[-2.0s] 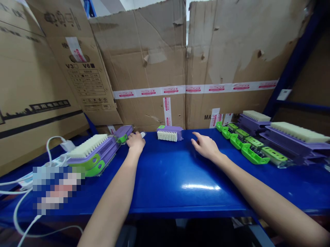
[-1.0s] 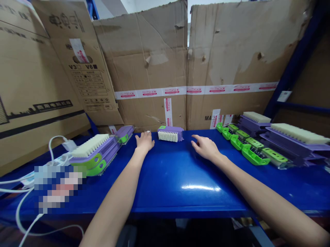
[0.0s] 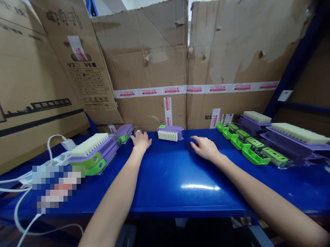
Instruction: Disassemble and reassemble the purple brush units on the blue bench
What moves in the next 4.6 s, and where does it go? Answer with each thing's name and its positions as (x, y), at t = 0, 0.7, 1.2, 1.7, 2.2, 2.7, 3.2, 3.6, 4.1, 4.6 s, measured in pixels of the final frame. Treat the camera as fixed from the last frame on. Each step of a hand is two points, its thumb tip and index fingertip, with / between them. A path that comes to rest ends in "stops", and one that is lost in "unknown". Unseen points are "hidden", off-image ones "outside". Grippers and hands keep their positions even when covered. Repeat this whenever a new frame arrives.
left hand: (151, 138)/(145, 134) (150, 138)/(143, 134) (150, 138)/(143, 134) (150, 138)/(143, 134) (149, 138)/(142, 134) (149, 137)/(142, 135) (149, 137)/(142, 135) (151, 137)/(144, 133) (155, 135)/(150, 130) (161, 135)/(156, 128)

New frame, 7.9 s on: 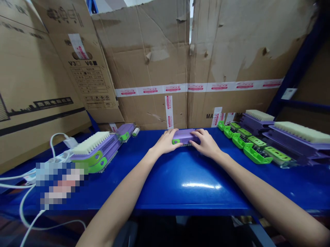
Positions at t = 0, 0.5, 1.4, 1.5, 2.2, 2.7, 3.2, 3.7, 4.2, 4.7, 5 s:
green U-shaped clip: (176, 141) (178, 143) (182, 147) (182, 147) (183, 147) (183, 148) (184, 148) (182, 147) stops
left hand: (183, 144)/(180, 130) (183, 149)/(180, 129) (184, 151)/(183, 133) (184, 151)/(183, 133) (184, 151)/(183, 133) (185, 152)/(183, 134) (186, 152)/(184, 134) (186, 152)/(182, 133) (185, 151)/(178, 136) stops

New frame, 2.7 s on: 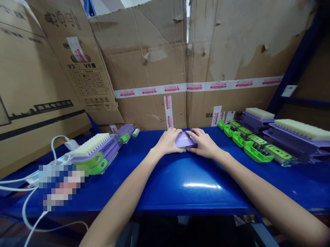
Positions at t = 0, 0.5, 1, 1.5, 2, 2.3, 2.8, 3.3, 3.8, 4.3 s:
left hand: (185, 151)/(183, 134) (185, 152)/(183, 134) (185, 152)/(182, 133) (184, 150)/(177, 136) (185, 151)/(177, 136) (185, 150)/(178, 136) (185, 150)/(178, 136) (185, 152)/(178, 136) (186, 152)/(177, 138) (183, 150)/(179, 135)

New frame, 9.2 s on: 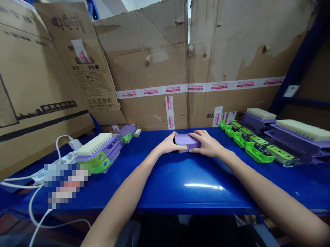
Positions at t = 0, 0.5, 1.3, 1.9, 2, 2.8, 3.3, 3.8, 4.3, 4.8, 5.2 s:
green U-shaped clip: (182, 145) (182, 145) (182, 145) (183, 145) (183, 145) (183, 145) (184, 146) (179, 142) (176, 141) (177, 145) (171, 139)
left hand: (187, 150)/(180, 138) (187, 150)/(180, 138) (188, 150)/(180, 138) (188, 150)/(181, 138) (188, 150)/(181, 138) (188, 150)/(181, 138) (188, 151)/(180, 139) (189, 149)/(179, 136) (184, 148)/(178, 135) (182, 150)/(178, 137) (179, 146)/(171, 135)

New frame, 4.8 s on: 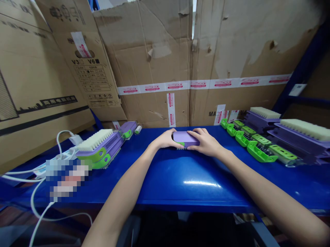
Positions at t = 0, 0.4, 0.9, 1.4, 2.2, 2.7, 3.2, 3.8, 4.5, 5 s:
purple brush with white bristles: (186, 139) (190, 136) (189, 136) (189, 135) (190, 134) (190, 130) stops
green U-shaped clip: (178, 143) (172, 136) (166, 135) (168, 136) (166, 138) stops
small clear and green brush insert: hidden hidden hidden hidden hidden (184, 121) (195, 126) (196, 135) (193, 131) (194, 130)
left hand: (183, 148)/(180, 135) (179, 144)/(172, 133) (173, 140)/(166, 130) (175, 137)/(174, 132) (164, 123)/(162, 124) (161, 119)/(160, 121) (171, 123)/(168, 124) (181, 133)/(179, 129) (177, 127)/(173, 136) (166, 119)/(168, 130)
right hand: (188, 148)/(187, 132) (191, 143)/(191, 130) (191, 143)/(192, 130) (192, 142)/(192, 130) (194, 139)/(194, 129) (195, 133)/(194, 125) (193, 130)/(193, 124) (194, 128)/(195, 126) (190, 136)/(193, 124) (194, 135)/(194, 123)

